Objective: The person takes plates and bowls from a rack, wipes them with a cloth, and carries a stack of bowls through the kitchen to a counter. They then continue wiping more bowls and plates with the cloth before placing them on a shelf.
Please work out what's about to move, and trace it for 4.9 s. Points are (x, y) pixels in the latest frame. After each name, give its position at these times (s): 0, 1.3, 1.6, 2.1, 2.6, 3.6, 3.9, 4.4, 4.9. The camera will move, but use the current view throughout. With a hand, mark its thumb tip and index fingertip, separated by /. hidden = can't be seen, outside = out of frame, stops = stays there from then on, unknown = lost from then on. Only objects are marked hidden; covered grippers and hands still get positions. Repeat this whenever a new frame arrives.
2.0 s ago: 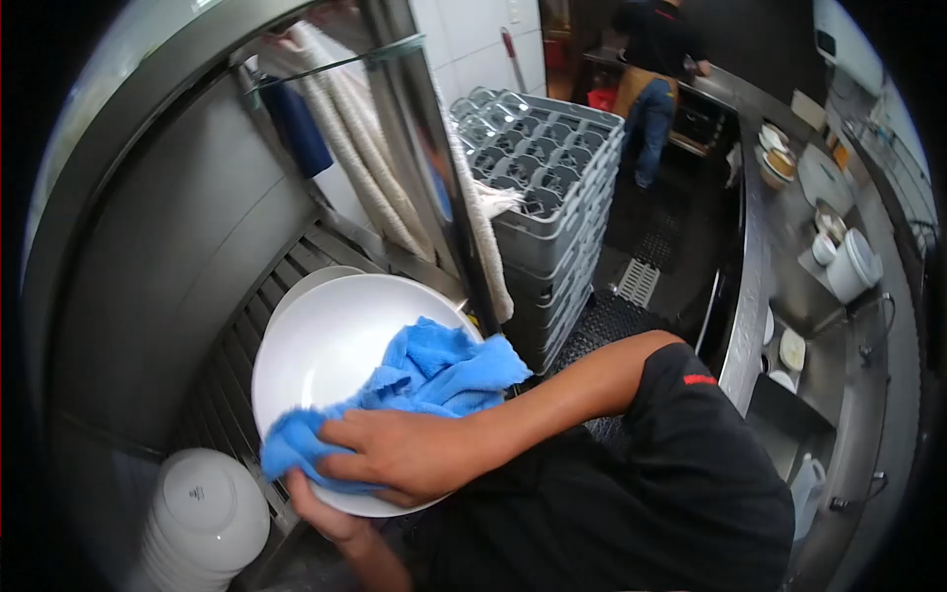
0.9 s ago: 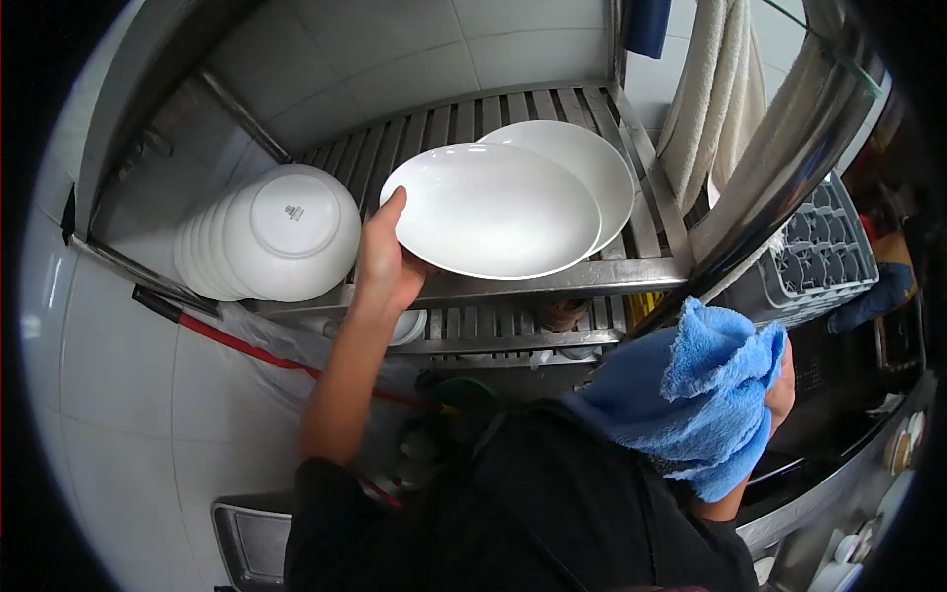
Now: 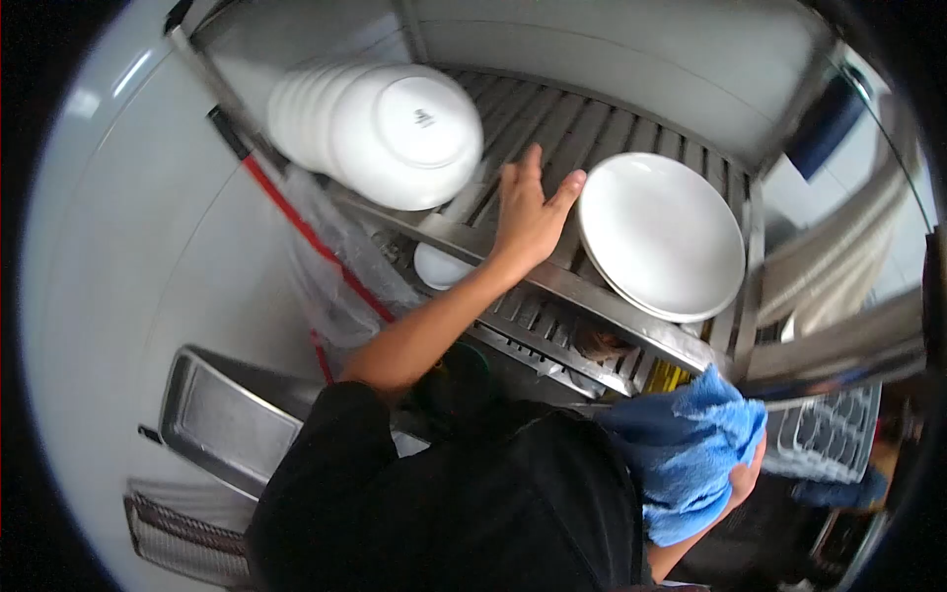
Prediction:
blue cloth: (688, 451) (512, 255) (549, 384) (697, 444) (782, 339) (732, 494) (744, 502) (723, 465) (713, 459)
white deep plate: (407, 136) (492, 189) (580, 188) (604, 229) (621, 325) (647, 293) (657, 257) (662, 242) (729, 256)
left hand: (580, 180)/(534, 155) (464, 322)/(450, 306) (506, 370)/(490, 369) (531, 432)/(547, 359) (463, 269)/(550, 240) (549, 182)/(594, 199) (576, 163)/(603, 183) (588, 196)/(589, 217) (452, 158)/(351, 161)
right hand: (730, 465)/(738, 420) (547, 120)/(583, 46) (574, 231)/(553, 222) (724, 360)/(706, 387) (774, 315)/(820, 279) (727, 560)/(750, 490) (784, 521)/(802, 473) (742, 492)/(765, 442) (745, 463)/(759, 422)

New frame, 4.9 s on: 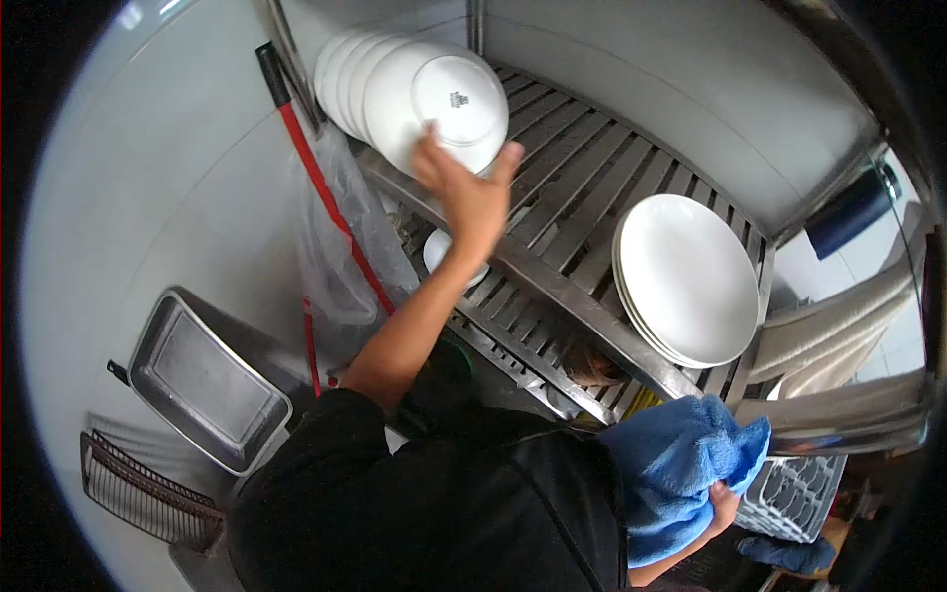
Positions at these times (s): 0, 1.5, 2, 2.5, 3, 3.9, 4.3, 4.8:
blue cloth: (681, 466) (557, 356) (691, 406) (741, 342) (752, 321) (745, 542) (748, 508) (698, 471)
white deep plate: (436, 111) (612, 187) (637, 221) (632, 291) (622, 295) (655, 268) (676, 268) (691, 274)
left hand: (518, 150)/(432, 128) (537, 288)/(527, 284) (573, 336)/(585, 211) (536, 221)/(595, 222) (554, 215)/(605, 232) (631, 208)/(639, 219) (632, 233)/(626, 245) (459, 131)/(376, 133)
right hand: (710, 472)/(727, 442) (623, 262)/(609, 257) (730, 347)/(725, 328) (760, 292)/(797, 264) (692, 346)/(706, 305) (750, 566)/(770, 529) (744, 553)/(765, 512) (720, 525)/(743, 480)

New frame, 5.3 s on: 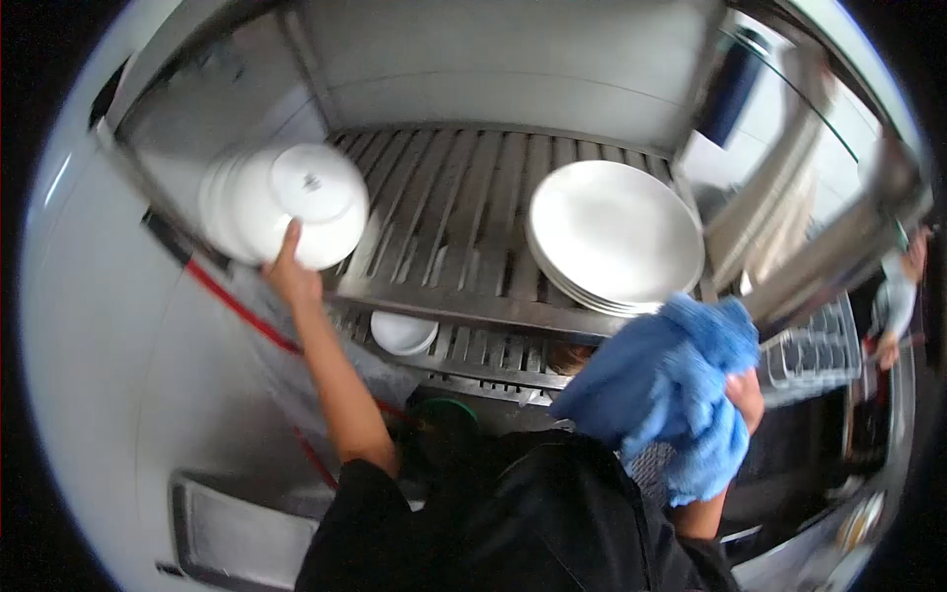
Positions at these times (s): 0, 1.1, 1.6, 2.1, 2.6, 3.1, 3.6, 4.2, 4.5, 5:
blue cloth: (669, 388) (546, 331) (621, 366) (668, 245) (666, 231) (739, 453) (760, 465) (753, 425) (731, 410) (558, 323)
white deep plate: (302, 206) (435, 174) (522, 213) (537, 289) (554, 290) (579, 246) (594, 233) (639, 227) stops
white deep plate: hidden (286, 203) (286, 203) (286, 203) (286, 203) (286, 203) (286, 203) (286, 203) (263, 207) (314, 180)
left hand: (297, 221)/(282, 220) (429, 299)/(432, 292) (361, 269)/(355, 202) (406, 265)/(455, 245) (419, 250)/(470, 234) (483, 178)/(515, 188) (527, 184)/(539, 198) (393, 191)/(303, 223) (260, 230)/(251, 235) (325, 194)/(308, 176)
right hand: (722, 393)/(702, 326) (522, 243)/(535, 206) (621, 300)/(619, 300) (580, 249)/(593, 201) (610, 264)/(602, 223) (806, 489)/(782, 478) (797, 437)/(791, 411) (777, 417)/(769, 389) (751, 393)/(742, 359) (536, 262)/(555, 162)

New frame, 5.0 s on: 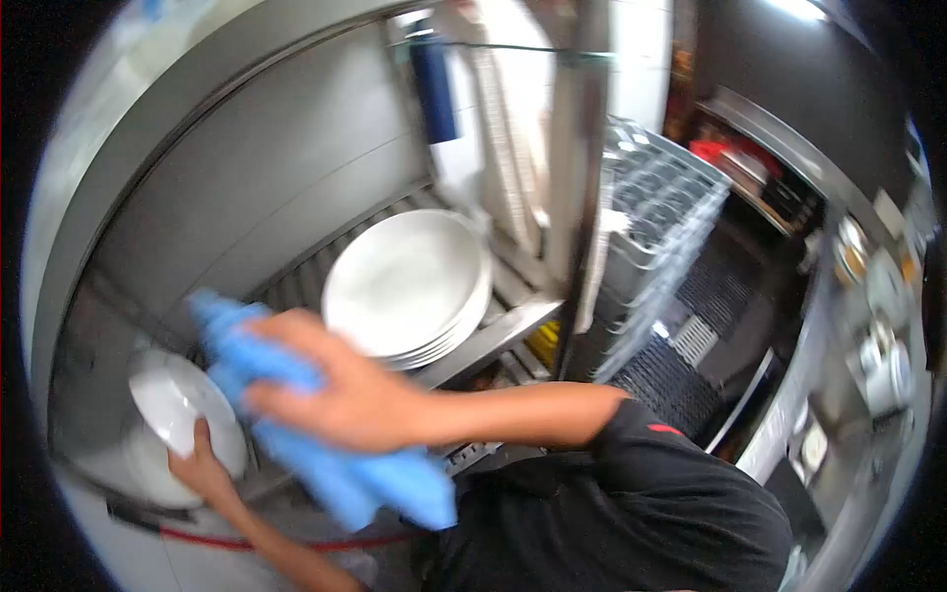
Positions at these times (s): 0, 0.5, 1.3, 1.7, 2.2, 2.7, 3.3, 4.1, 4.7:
blue cloth: (318, 422) (355, 393) (420, 382) (365, 318) (507, 405) (462, 322) (587, 341) (552, 370) (482, 401)
white deep plate: (186, 413) (297, 353) (295, 383) (347, 401) (307, 374) (415, 358) (386, 318) (387, 289) (387, 289)
left hand: (198, 419)/(182, 413) (339, 447)/(328, 433) (242, 439)/(239, 411) (250, 452)/(265, 423) (207, 414)/(230, 389) (304, 339)/(343, 320) (284, 318)/(314, 312) (285, 336)/(244, 361) (176, 453)/(166, 454)
right hand: (263, 404)/(249, 329) (295, 373)/(285, 335) (363, 335)/(359, 289) (289, 394)/(275, 369) (587, 412)/(501, 406) (438, 309)/(430, 231) (624, 332)/(581, 285) (569, 347)/(544, 335) (487, 355)/(471, 349)

